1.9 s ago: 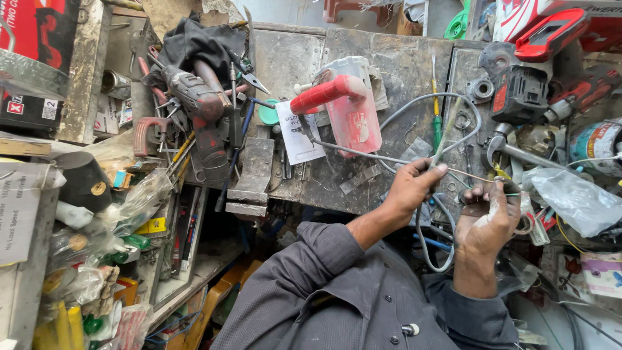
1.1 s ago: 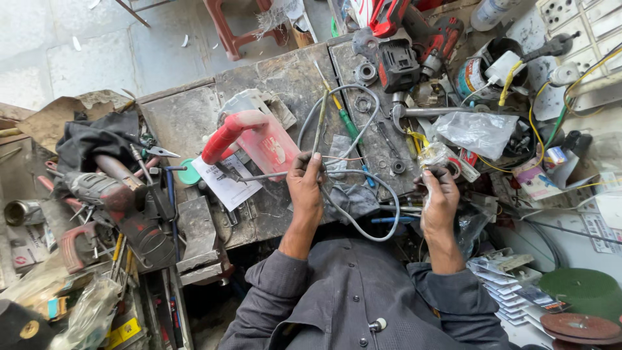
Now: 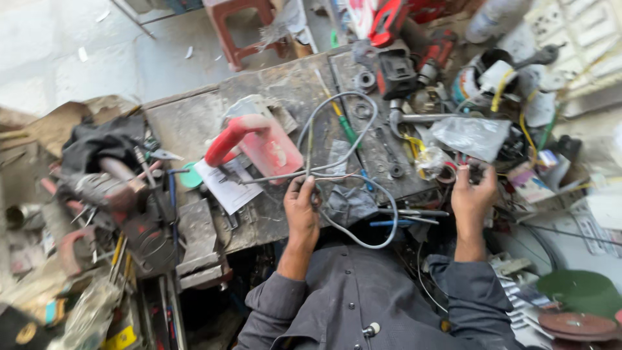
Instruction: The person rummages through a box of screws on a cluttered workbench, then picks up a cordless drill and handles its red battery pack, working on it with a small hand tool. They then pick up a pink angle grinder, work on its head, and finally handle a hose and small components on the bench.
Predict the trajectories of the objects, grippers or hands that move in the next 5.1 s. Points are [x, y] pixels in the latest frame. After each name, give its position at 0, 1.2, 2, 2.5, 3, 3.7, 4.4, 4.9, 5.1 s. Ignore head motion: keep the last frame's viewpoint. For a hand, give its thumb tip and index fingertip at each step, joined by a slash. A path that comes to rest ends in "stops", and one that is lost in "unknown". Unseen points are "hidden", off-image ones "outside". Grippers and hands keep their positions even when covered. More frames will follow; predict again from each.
grey power cable: [319, 171] [338, 163] [336, 155] [347, 88] [339, 159] [339, 165] [352, 157] stops
green-handled cutting pliers: [155, 153] [155, 153] [155, 153] [173, 138] [194, 101] [405, 157] [377, 192] [380, 181] [383, 183]
left hand: [310, 178]/[311, 179] [340, 170]/[340, 171] [343, 161]/[343, 163] [351, 164]/[352, 162] [341, 163]/[345, 163] [333, 159]/[339, 157] [353, 166]/[352, 164] [373, 177]/[363, 169] [381, 180]/[365, 168]
right hand: [461, 164]/[469, 163] [435, 153]/[459, 134] [351, 135]/[352, 123] [179, 152]/[196, 141] [208, 71]/[221, 71] [402, 164]/[395, 158] [380, 208]/[369, 186] [380, 194]/[377, 180] [371, 192]/[372, 190]

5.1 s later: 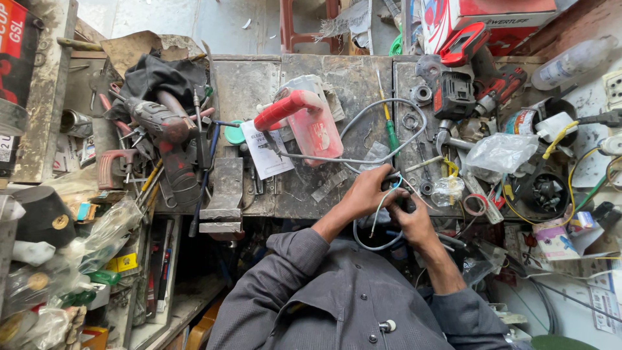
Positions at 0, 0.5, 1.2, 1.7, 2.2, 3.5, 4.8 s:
green-handled cutting pliers: [402, 197] [420, 179] [421, 176] [461, 166] [427, 183] [399, 198] [404, 195]
left hand: [403, 193]/[390, 178] [394, 164]/[382, 159] [394, 175]/[388, 163] [405, 183]/[407, 170] [386, 160]/[387, 156] [394, 175]/[393, 171] [399, 184]/[399, 178]
right hand: [387, 203]/[388, 202] [402, 187]/[408, 177] [388, 188]/[397, 173] [434, 165]/[439, 160] [411, 196]/[410, 185] [397, 216]/[391, 199] [388, 209]/[391, 208]

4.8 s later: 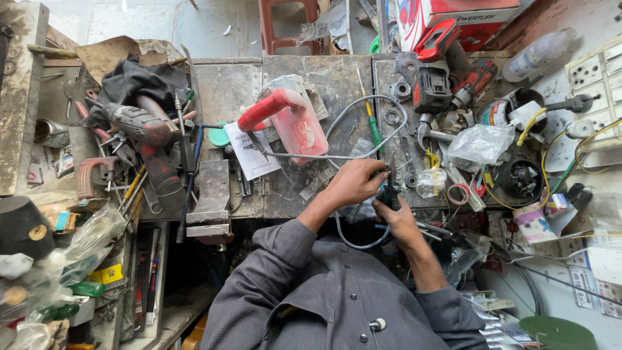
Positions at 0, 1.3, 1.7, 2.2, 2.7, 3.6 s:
green-handled cutting pliers: [391, 189] [392, 194] [396, 196] [404, 183] [391, 188] [380, 187]
left hand: [385, 178]/[385, 172] [380, 183]/[379, 181] [398, 191]/[380, 180] [382, 171]/[377, 159] [370, 162]/[368, 154] [376, 175]/[374, 171]
right hand: [376, 203]/[379, 203] [389, 212]/[383, 199] [390, 209]/[388, 205] [397, 200]/[389, 193] [385, 209]/[379, 195] [381, 207]/[378, 192]

